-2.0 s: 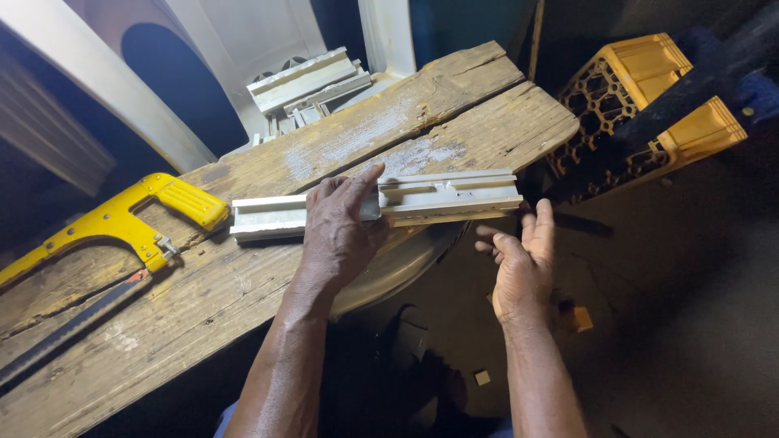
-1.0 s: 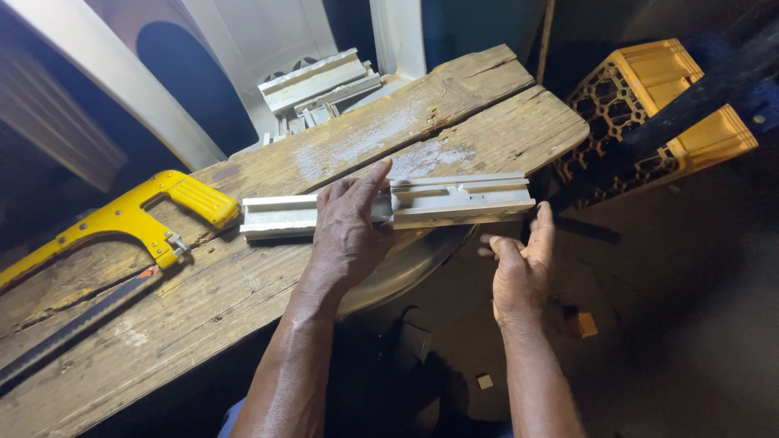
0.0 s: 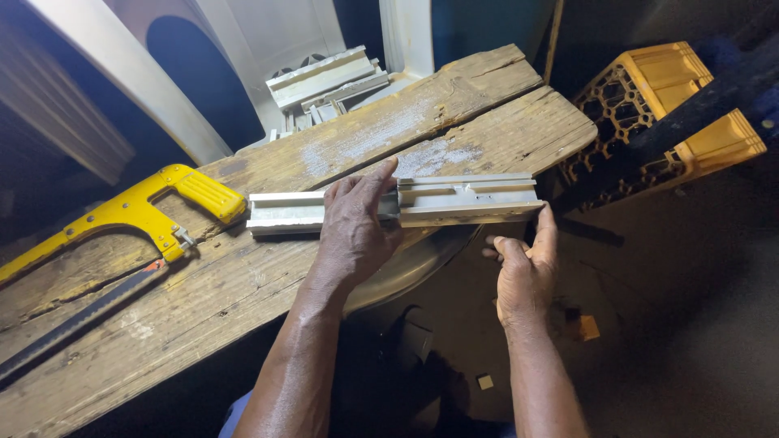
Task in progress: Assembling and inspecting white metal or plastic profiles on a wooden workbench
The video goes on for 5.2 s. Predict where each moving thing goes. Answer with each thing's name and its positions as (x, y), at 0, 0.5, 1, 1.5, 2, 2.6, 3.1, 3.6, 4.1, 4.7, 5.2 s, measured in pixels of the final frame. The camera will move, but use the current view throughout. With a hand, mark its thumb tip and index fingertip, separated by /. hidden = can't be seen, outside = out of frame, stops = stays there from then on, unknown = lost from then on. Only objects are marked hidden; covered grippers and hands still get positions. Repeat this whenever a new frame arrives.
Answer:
short white slotted profile: (469, 200) (470, 198) (469, 199) (469, 198) (470, 196) (469, 196) (420, 197) (412, 195) (391, 194) (364, 199) (360, 195)
left hand: (393, 230)/(394, 156) (389, 232)/(380, 171) (439, 273)/(405, 234) (438, 252)/(399, 224) (456, 266)/(398, 223) (465, 274)/(399, 224) (466, 276)/(402, 225) (465, 276)/(402, 224) (463, 274)/(405, 223) (474, 269)/(410, 225) (458, 264)/(419, 227)
right hand: (500, 240)/(545, 200) (505, 239)/(546, 203) (514, 239)/(542, 203) (510, 238)/(538, 203) (527, 223)/(539, 203) (525, 215)/(538, 192) (497, 220)/(490, 196) (463, 193)/(468, 182) (448, 200)/(447, 188) (437, 206)/(423, 193) (415, 212)/(414, 197)

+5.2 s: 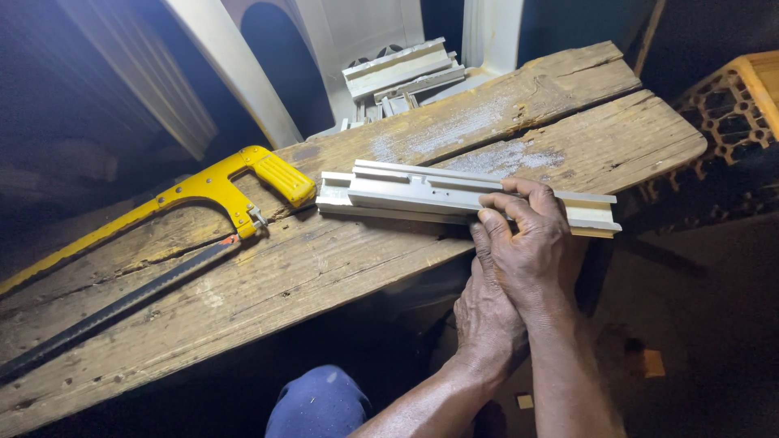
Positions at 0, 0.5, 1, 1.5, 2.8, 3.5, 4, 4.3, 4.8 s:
short white slotted profile: (426, 191) (408, 190) (396, 188) stops
long white channel profile: (469, 217) (467, 217) (469, 214) (468, 214) (473, 204) stops
left hand: (525, 276)/(484, 231) (524, 273)/(496, 244) (524, 273)/(487, 239) (525, 269)/(482, 231) (505, 261)/(465, 221) stops
right hand: (483, 214)/(485, 199) (473, 206)/(471, 192) (484, 219)/(481, 167) (470, 211)/(461, 196) (532, 218)/(524, 206) (533, 222)/(520, 214) (560, 218)/(560, 195) (547, 216)/(552, 182) (544, 215)/(544, 185)

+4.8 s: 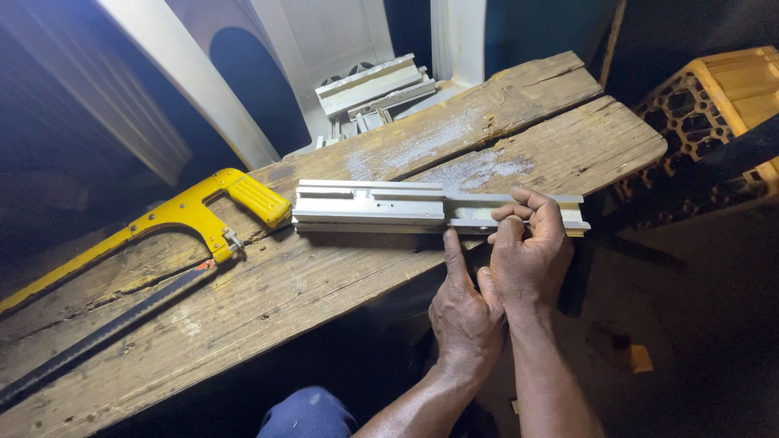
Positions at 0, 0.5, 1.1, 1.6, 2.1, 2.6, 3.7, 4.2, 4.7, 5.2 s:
right hand: (517, 223)/(515, 194) (516, 222)/(512, 194) (511, 220)/(509, 195) (464, 224)/(463, 197) (463, 225)/(467, 198) (463, 224)/(466, 198) (471, 225)/(467, 199) (475, 217)/(466, 196) (471, 212)/(464, 187) (458, 220)/(454, 193)

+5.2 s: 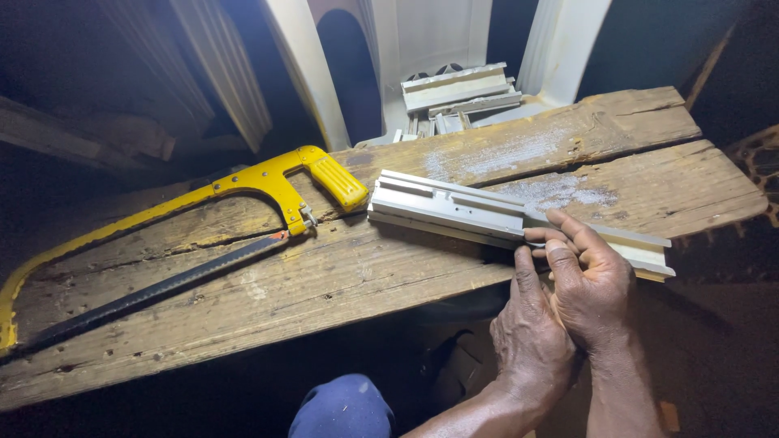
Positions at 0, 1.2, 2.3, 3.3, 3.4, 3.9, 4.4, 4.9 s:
left hand: (563, 291)/(520, 250) (561, 292)/(521, 251) (544, 289)/(513, 247) (538, 287)/(511, 246) (555, 296)/(509, 247) stops
right hand: (551, 241)/(548, 212) (542, 246)/(544, 209) (581, 239)/(581, 213) (579, 237)/(572, 214) (582, 236)/(572, 215) (567, 230)/(569, 209) (519, 238)/(515, 219) (525, 237)/(517, 222)

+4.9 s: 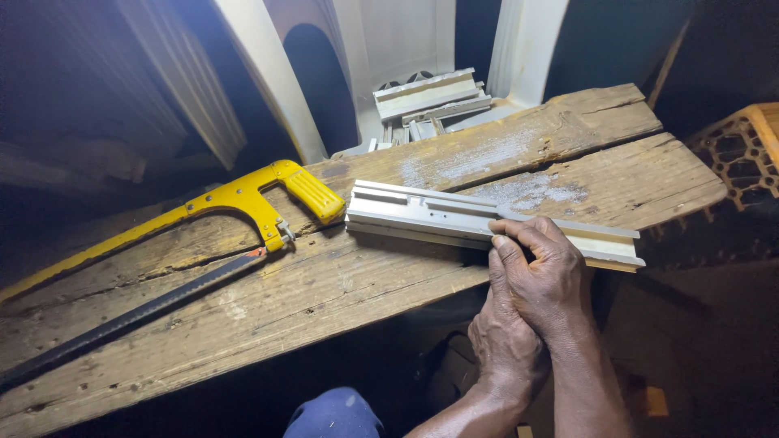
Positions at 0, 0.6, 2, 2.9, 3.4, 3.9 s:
right hand: (500, 239)/(491, 224) (529, 232)/(521, 214) (532, 232)/(525, 210) stops

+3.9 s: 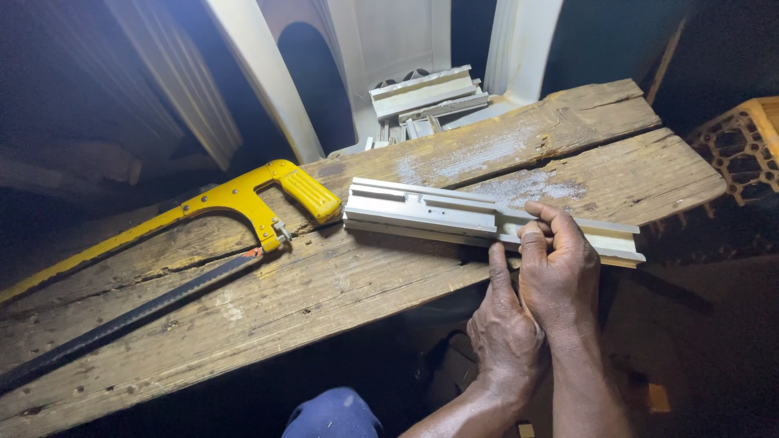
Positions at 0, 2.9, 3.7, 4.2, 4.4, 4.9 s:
short white slotted profile: (422, 208) (436, 208) (431, 208) (448, 212) (448, 223) (453, 232)
long white channel profile: (498, 229) (494, 238) (503, 229) (515, 235) (514, 238) (517, 245)
left hand: (532, 286)/(494, 246) (532, 274)/(505, 241) (540, 286)/(533, 293) (551, 300)/(543, 301) (555, 311)/(548, 302) (558, 315)/(552, 307)
right hand: (533, 228)/(527, 206) (497, 242)/(500, 220) (532, 245)/(524, 222) (544, 246)/(533, 232) stops

